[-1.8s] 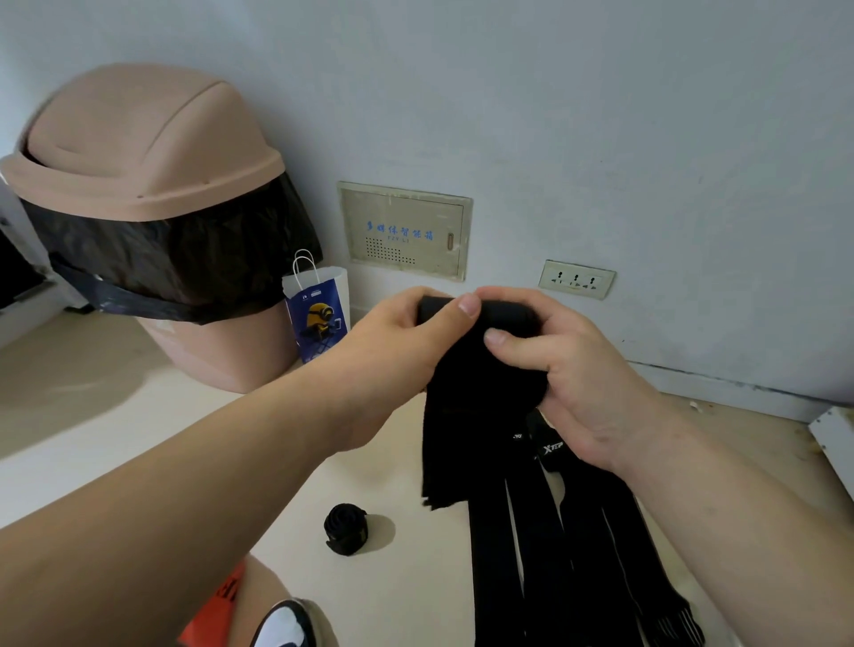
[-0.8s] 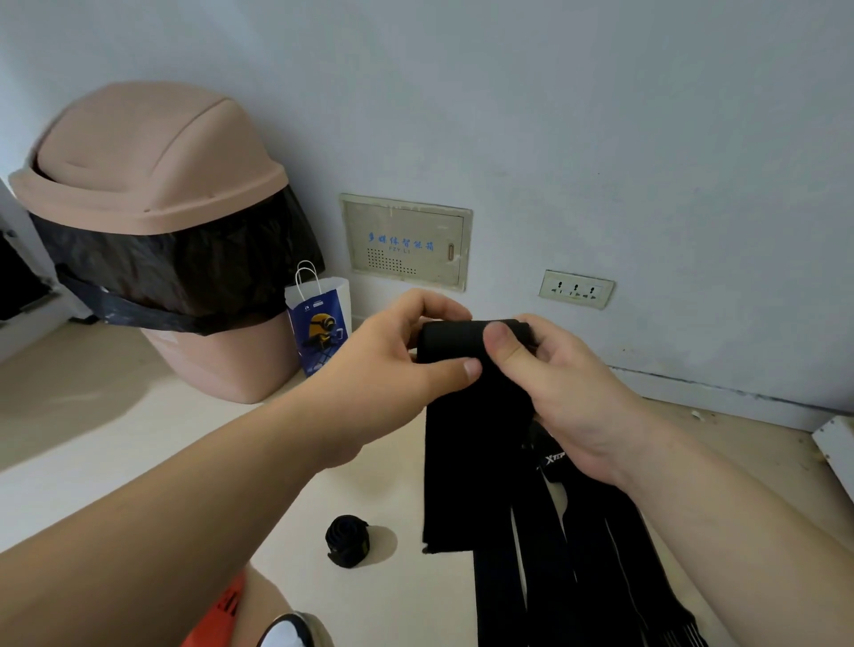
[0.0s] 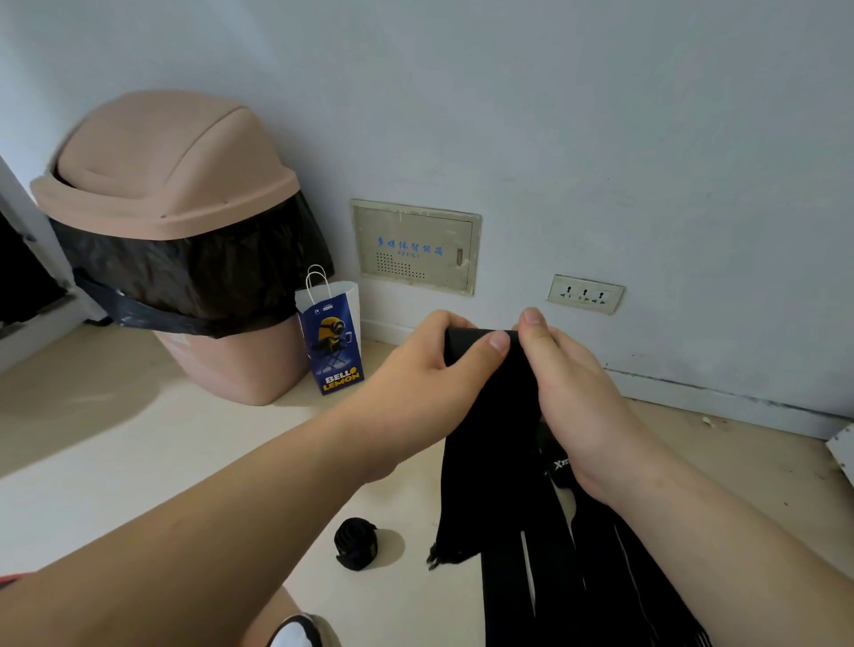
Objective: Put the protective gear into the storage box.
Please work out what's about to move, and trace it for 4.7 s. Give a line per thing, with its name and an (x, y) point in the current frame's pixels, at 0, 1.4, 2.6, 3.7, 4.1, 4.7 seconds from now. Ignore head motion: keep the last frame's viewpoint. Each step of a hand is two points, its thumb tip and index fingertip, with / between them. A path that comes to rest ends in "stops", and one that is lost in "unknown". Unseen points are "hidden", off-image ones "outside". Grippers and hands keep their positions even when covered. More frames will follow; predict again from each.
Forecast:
black wrist wrap with yellow XUEYING lettering: (490, 420) (489, 404) (484, 405) (497, 386) (497, 374) (467, 397)
left hand: (503, 330)/(493, 346) (467, 308)/(469, 333) (500, 352)/(481, 335) (496, 368)/(473, 380) (480, 385)/(469, 383) (485, 325)/(480, 347)
right hand: (525, 304)/(484, 338) (486, 344)/(482, 324) (486, 344)/(476, 344) (514, 324)/(495, 340) (511, 338)/(510, 330) (467, 352)/(474, 321)

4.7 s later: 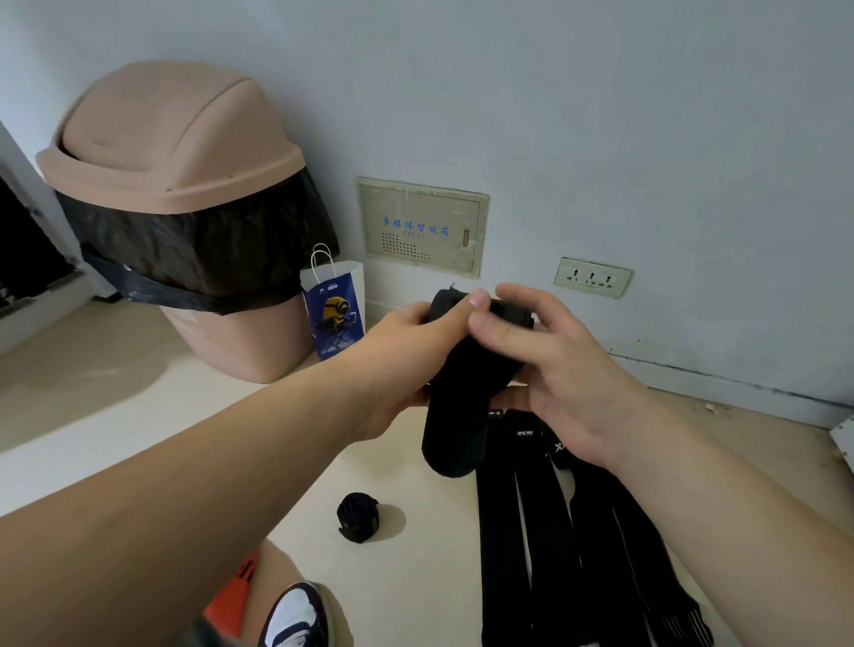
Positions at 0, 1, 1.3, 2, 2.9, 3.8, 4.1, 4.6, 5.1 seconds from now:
black wrist wrap with yellow XUEYING lettering: (470, 371) (488, 317) (483, 316) (438, 351) (473, 463) (375, 542) (374, 546) (373, 553) (373, 553)
black wrist wrap with white lettering and yellow diamond: (502, 540) (502, 540) (502, 540) (502, 540) (502, 540) (502, 540) (502, 540) (500, 523) (493, 489)
left hand: (490, 299)/(483, 323) (464, 347)/(468, 324) (456, 356)/(463, 326) (461, 312)/(442, 333) (485, 484)/(471, 464) (375, 559)/(360, 539) (410, 536)/(407, 535) (505, 600)/(479, 579) (494, 526)/(498, 539)
right hand: (470, 325)/(479, 296) (499, 308)/(501, 295) (483, 326)/(510, 286) (444, 359)/(450, 348) (475, 510)/(461, 433) (440, 547)/(439, 555) (472, 557)/(470, 564) (533, 599)/(534, 592) (515, 528)/(509, 552)

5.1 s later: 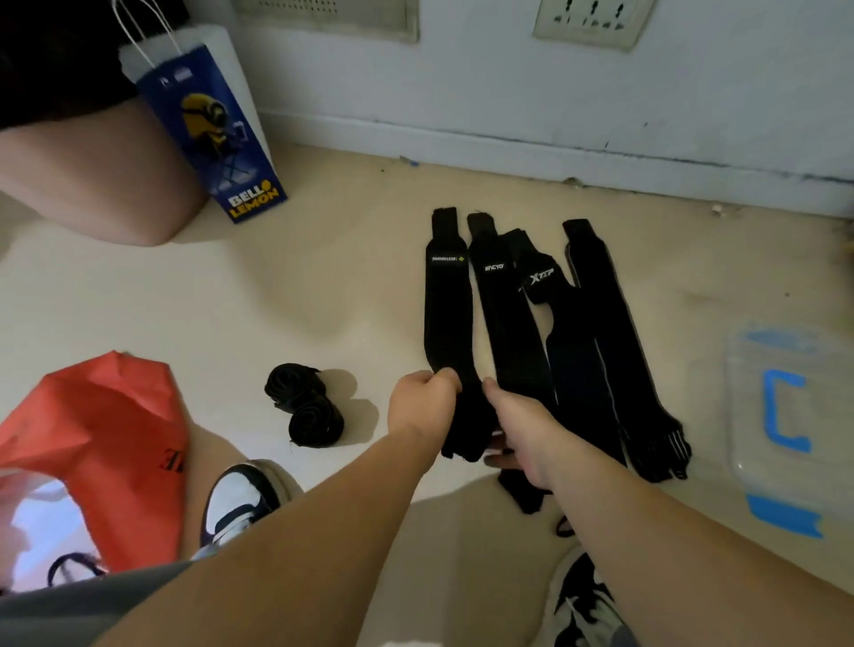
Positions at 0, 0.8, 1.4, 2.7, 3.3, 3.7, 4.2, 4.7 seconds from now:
black wrist wrap with white lettering and yellow diamond: (451, 340) (407, 290) (455, 252) (469, 311) (435, 275) (426, 327) (435, 312) (442, 320)
left hand: (453, 385)/(459, 397) outside/(293, 68) outside outside outside outside/(448, 30) outside/(422, 4) outside/(467, 29)
right hand: (481, 380)/(476, 404) (424, 26)/(375, 52) outside outside outside (500, 9)/outside outside (516, 9)/outside

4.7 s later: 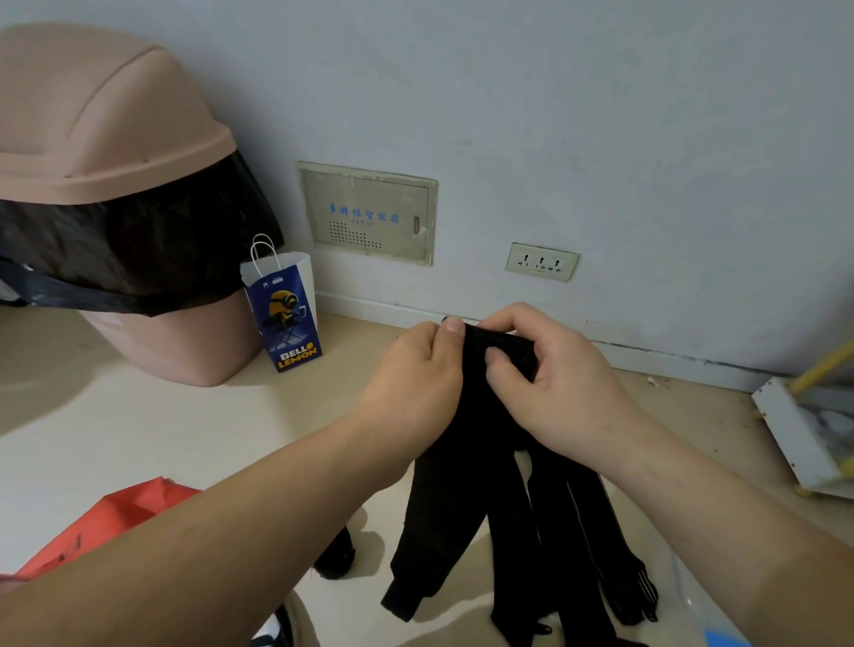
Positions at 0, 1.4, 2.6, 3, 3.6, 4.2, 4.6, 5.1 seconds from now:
black wrist wrap with white lettering and yellow diamond: (456, 460) (472, 438) (476, 443) (464, 440) (472, 451) (472, 435) (459, 441) (473, 429)
left hand: (455, 313)/(475, 351) (442, 293)/(474, 294) (468, 341)/(449, 312) (461, 359)/(474, 338) (455, 307)/(490, 336) (469, 341)/(482, 340) (463, 351)/(477, 321) (463, 333)/(471, 328)
right hand: (492, 355)/(478, 348) (497, 336)/(494, 323) (494, 342)/(485, 322) (480, 346)/(471, 331) (487, 357)/(485, 334) (476, 348)/(491, 323) (491, 349)/(487, 326) (484, 360)/(491, 333)

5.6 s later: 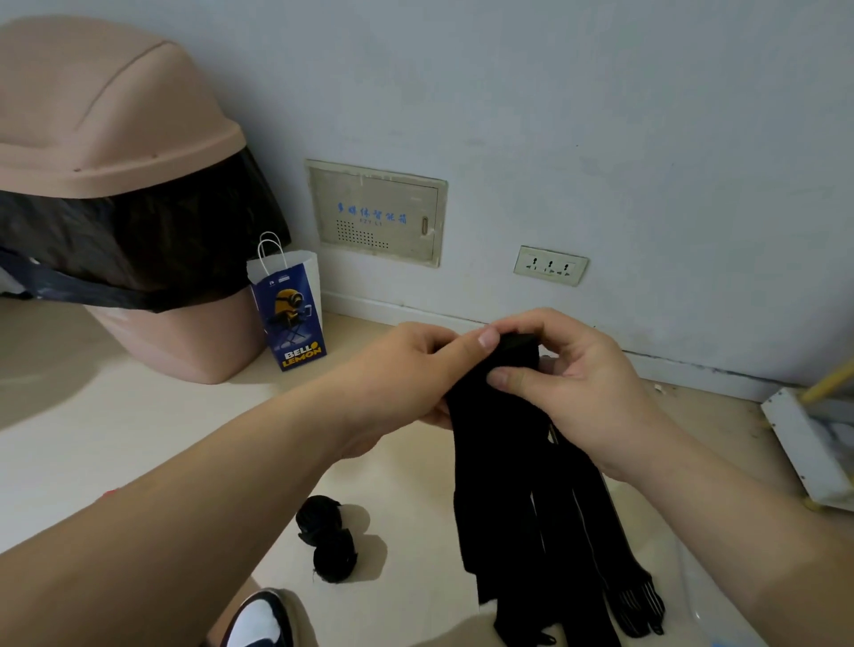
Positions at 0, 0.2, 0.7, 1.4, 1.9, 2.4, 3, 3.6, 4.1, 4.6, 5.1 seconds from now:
black wrist wrap with white lettering and yellow diamond: (494, 447) (479, 435) (479, 453) (497, 427) (489, 402) (490, 417) (479, 405) (467, 418) (489, 405) (482, 383) (470, 383)
left hand: (490, 333)/(501, 365) (490, 323)/(487, 338) (503, 365)/(508, 323) (533, 342)/(509, 329) (495, 289)/(489, 316) (513, 319)/(491, 332) (492, 360)/(484, 310) (512, 316)/(482, 297) (516, 314)/(491, 296) (503, 355)/(496, 284) (481, 284)/(506, 330)
right hand: (491, 374)/(490, 331) (482, 356)/(472, 338) (524, 300)/(467, 335) (529, 334)/(518, 307) (495, 357)/(489, 307) (504, 378)/(489, 338) (524, 314)/(486, 321) (502, 358)/(489, 297) (531, 281)/(464, 320) (529, 273)/(473, 324) (480, 364)/(484, 306)

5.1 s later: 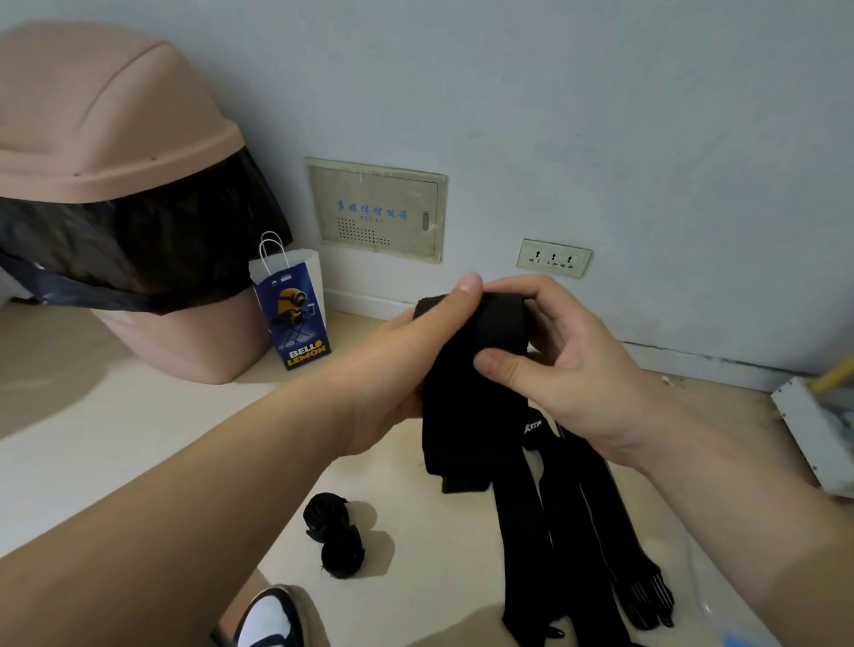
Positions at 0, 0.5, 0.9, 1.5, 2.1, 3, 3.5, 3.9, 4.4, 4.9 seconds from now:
black wrist wrap with white lettering and yellow diamond: (470, 380) (480, 369) (475, 365) (483, 368) (467, 365) (467, 346) (482, 371) (468, 338) (480, 360) (456, 369)
left hand: (479, 280)/(505, 325) (499, 339)/(477, 282) (473, 280)/(495, 320) (489, 340)/(479, 293) (487, 304)/(483, 331) (485, 292)/(456, 307) (521, 414)/(485, 360) (511, 380)/(467, 331) (508, 397)/(462, 331) (499, 402)/(481, 387)
right hand: (479, 361)/(483, 302) (515, 293)/(471, 333) (497, 347)/(488, 306) (503, 299)/(466, 322) (472, 391)/(480, 312) (488, 336)/(463, 343) (497, 326)/(477, 333) (488, 324)/(474, 332) (494, 325)/(474, 351) (488, 316)/(455, 381)

